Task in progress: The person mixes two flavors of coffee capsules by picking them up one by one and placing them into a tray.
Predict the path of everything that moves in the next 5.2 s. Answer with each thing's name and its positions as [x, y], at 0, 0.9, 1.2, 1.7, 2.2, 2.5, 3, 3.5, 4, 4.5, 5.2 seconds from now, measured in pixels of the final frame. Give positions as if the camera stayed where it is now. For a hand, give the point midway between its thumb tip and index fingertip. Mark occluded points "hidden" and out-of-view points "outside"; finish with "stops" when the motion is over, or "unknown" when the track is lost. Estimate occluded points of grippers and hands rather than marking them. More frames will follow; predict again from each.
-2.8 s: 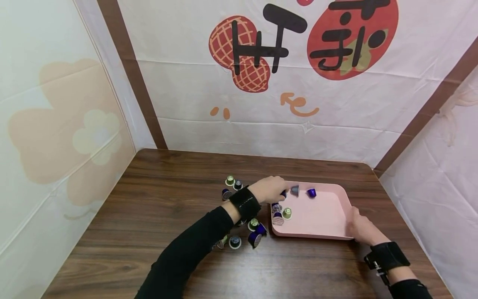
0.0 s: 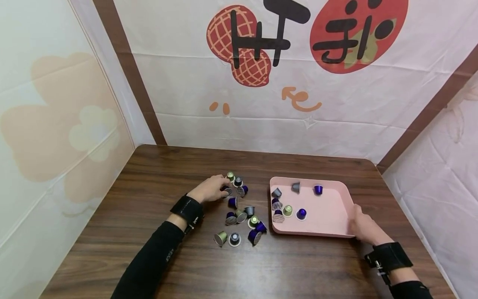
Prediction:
dark coffee capsule: [226, 189] [225, 188] [238, 189] [263, 188] [284, 191] [288, 191] [283, 199] stops
left hand: [220, 190] [220, 188] [231, 187] [256, 191] [280, 191] [281, 193] [283, 189] [251, 187] [227, 205] [216, 233] [214, 242]

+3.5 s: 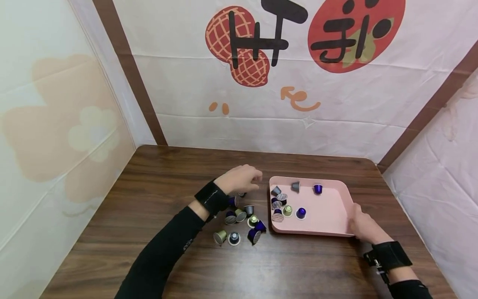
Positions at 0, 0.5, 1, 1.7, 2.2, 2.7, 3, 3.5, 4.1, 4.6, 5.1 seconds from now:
green coffee capsule: [220, 237] [220, 237] [220, 237] [221, 236] [219, 234] [220, 216] [240, 206] [273, 189] hidden hidden [319, 205]
left hand: [250, 186] [226, 204] [215, 232] [213, 241] [213, 237] [215, 221] [230, 208] [266, 194] [288, 192] [303, 198] [307, 197]

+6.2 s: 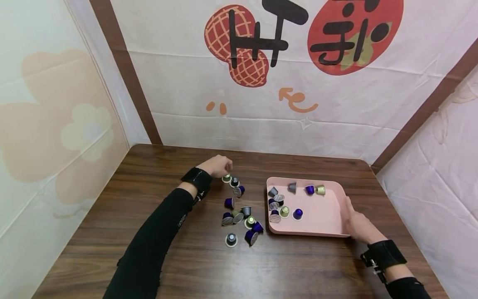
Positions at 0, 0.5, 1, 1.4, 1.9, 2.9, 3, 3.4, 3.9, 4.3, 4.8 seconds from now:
green coffee capsule: [226, 178] [227, 177] [225, 178] [225, 176] [236, 174] [276, 176] [283, 178] [300, 190] [323, 218] stops
left hand: [219, 171] [218, 177] [217, 179] [217, 177] [226, 174] [266, 177] [272, 179] [290, 190] [308, 196] [286, 184] [245, 172]

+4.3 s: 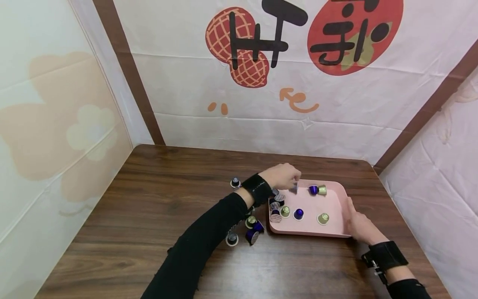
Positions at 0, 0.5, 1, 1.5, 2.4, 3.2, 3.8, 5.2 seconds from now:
dark gray coffee capsule: [235, 182] [235, 182] [235, 182] [236, 182] [233, 180] [241, 173] [266, 176] [312, 195]
left hand: [286, 184] [246, 172] [228, 177] [227, 182] [224, 182] [234, 175] [258, 179] [303, 196]

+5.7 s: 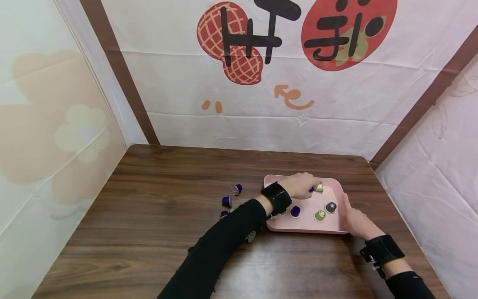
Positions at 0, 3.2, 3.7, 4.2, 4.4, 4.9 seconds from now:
blue coffee capsule: [227, 202] [270, 189] [287, 190] [295, 192] [289, 202] [289, 202]
left hand: [304, 191] [264, 192] [279, 194] [286, 195] [291, 192] [266, 179]

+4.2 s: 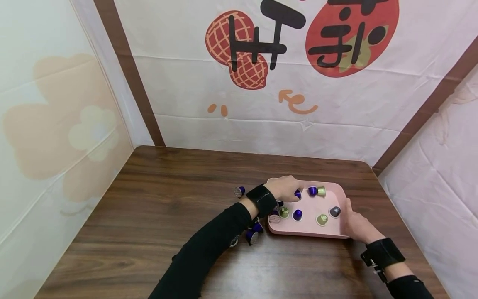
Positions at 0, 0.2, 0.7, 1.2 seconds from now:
blue coffee capsule: [298, 194] [292, 204] stops
left hand: [289, 197] [294, 194] [269, 181] [235, 183]

